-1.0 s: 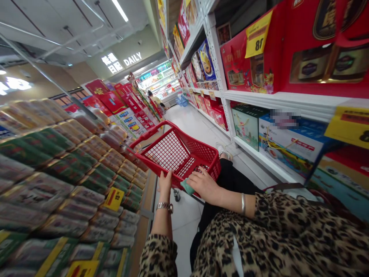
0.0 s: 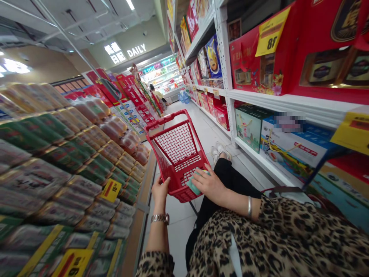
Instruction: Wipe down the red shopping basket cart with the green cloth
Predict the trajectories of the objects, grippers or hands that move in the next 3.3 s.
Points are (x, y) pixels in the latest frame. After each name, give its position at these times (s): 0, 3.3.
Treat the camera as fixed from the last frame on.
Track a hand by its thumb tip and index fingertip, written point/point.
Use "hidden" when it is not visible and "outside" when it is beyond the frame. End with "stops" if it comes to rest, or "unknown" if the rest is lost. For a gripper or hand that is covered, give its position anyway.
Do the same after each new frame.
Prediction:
red shopping basket cart: (180, 158) (175, 181)
green cloth: (194, 185) (197, 130)
left hand: (169, 178)/(165, 174) (148, 218)/(135, 210)
right hand: (195, 184)/(191, 182) (200, 129)/(195, 132)

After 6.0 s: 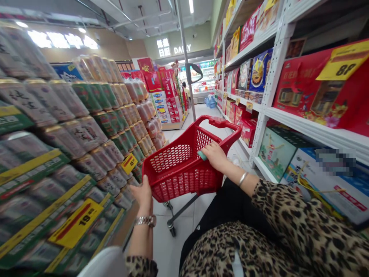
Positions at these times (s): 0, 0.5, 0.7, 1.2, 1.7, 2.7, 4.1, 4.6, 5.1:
red shopping basket cart: hidden hidden hidden (185, 160) (184, 160) hidden (170, 177) (179, 172) (178, 165)
green cloth: (202, 155) (186, 163) (188, 165) (209, 152) (216, 153) (195, 156) (205, 160) (200, 171) (222, 91)
right hand: (205, 152)/(203, 154) (189, 160)/(188, 161) (191, 160)/(190, 162) (213, 148)/(209, 151) (226, 155)/(214, 153) (204, 154)/(189, 153) (216, 161)/(203, 161) (209, 174)/(197, 171) (227, 102)/(222, 67)

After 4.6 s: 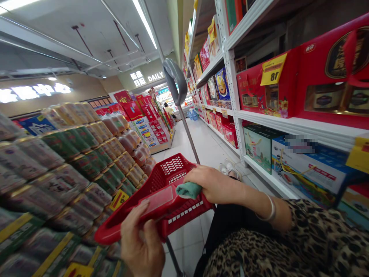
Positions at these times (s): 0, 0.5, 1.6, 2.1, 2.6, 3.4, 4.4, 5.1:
red shopping basket cart: (167, 199) (167, 191) (166, 186) hidden hidden (172, 195) (172, 197) (175, 187)
green cloth: (189, 190) (184, 117) (113, 61) (129, 138) (85, 53) (164, 186) (191, 185) (197, 170)
left hand: (148, 222)/(145, 208) (153, 213)/(159, 206) (170, 197)/(173, 190) unknown
right hand: (198, 191)/(185, 192) (192, 123)/(176, 101) (129, 64)/(96, 42) (131, 133)/(112, 137) (107, 53)/(65, 22) (170, 183)/(157, 180) (197, 185)/(185, 183) (202, 169)/(194, 168)

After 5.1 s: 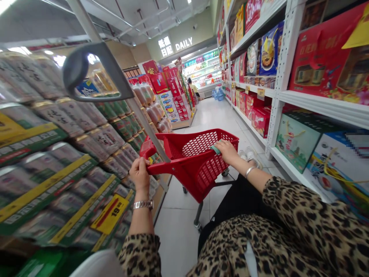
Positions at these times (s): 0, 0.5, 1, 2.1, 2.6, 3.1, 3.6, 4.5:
red shopping basket cart: (193, 160) (192, 159) (189, 164) (182, 167) (179, 165) (176, 165) (177, 167) (179, 167)
green cloth: (216, 149) (213, 152) (200, 164) (212, 162) (222, 157) (214, 171) (193, 188) (221, 166)
left hand: (142, 158)/(148, 166) (150, 168)/(140, 166) (174, 178)/(162, 177) (169, 184)/(155, 183) (162, 180)/(147, 179) (184, 170)/(178, 168) (174, 174)/(172, 177) (170, 175)/(170, 172)
right hand: (221, 149)/(213, 147) (217, 153)/(210, 150) (203, 162)/(196, 160) (216, 161)/(208, 158) (229, 159)/(221, 156) (221, 173)/(215, 171) (196, 187)/(191, 185) (223, 166)/(215, 167)

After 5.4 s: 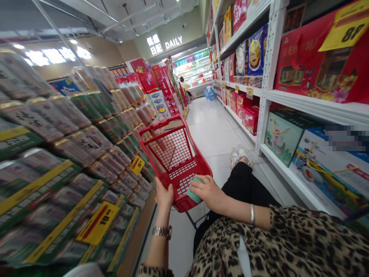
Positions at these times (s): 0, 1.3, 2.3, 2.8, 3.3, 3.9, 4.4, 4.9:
red shopping basket cart: (176, 163) (180, 167) (182, 158) (180, 163) (178, 170) (183, 167) (186, 156) (188, 150)
green cloth: (194, 192) (191, 185) (187, 174) (189, 169) (200, 133) (197, 159) (192, 181) (207, 162)
left hand: (169, 182)/(155, 176) (150, 187)/(147, 181) (155, 172)/(157, 170) (149, 178)/(151, 176) (144, 188)/(147, 185) (148, 184)/(150, 181) (158, 175)/(158, 173) (174, 167)/(172, 166)
right hand: (195, 191)/(188, 190) (189, 188)/(184, 187) (186, 175)/(183, 176) (189, 171)/(185, 171) (194, 140)/(193, 133) (198, 160)/(190, 160) (193, 181)/(187, 183) (208, 162)/(202, 163)

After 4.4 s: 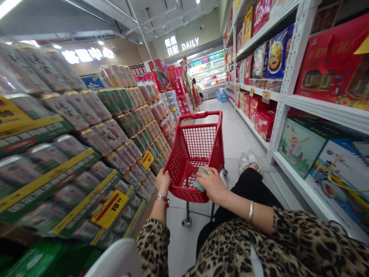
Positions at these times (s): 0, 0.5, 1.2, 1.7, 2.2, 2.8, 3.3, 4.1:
red shopping basket cart: (195, 156) (197, 151) (206, 154) (205, 155) (193, 157) (187, 161) (184, 167) (192, 166)
green cloth: (199, 181) (215, 164) (222, 181) (225, 177) (226, 171) (224, 166) (229, 156) (174, 177)
left hand: (167, 171)/(167, 170) (182, 166)/(180, 164) (197, 160)/(196, 155) (200, 158)/(200, 165) (203, 158)/(200, 164) (189, 164)/(186, 161) (139, 163)/(141, 169) (157, 172)/(157, 181)
right hand: (200, 181)/(194, 182) (216, 164)/(210, 164) (227, 182)/(217, 180) (229, 178)/(220, 177) (233, 171)/(220, 168) (231, 166)/(222, 165) (234, 160)/(225, 153) (180, 180)/(169, 174)

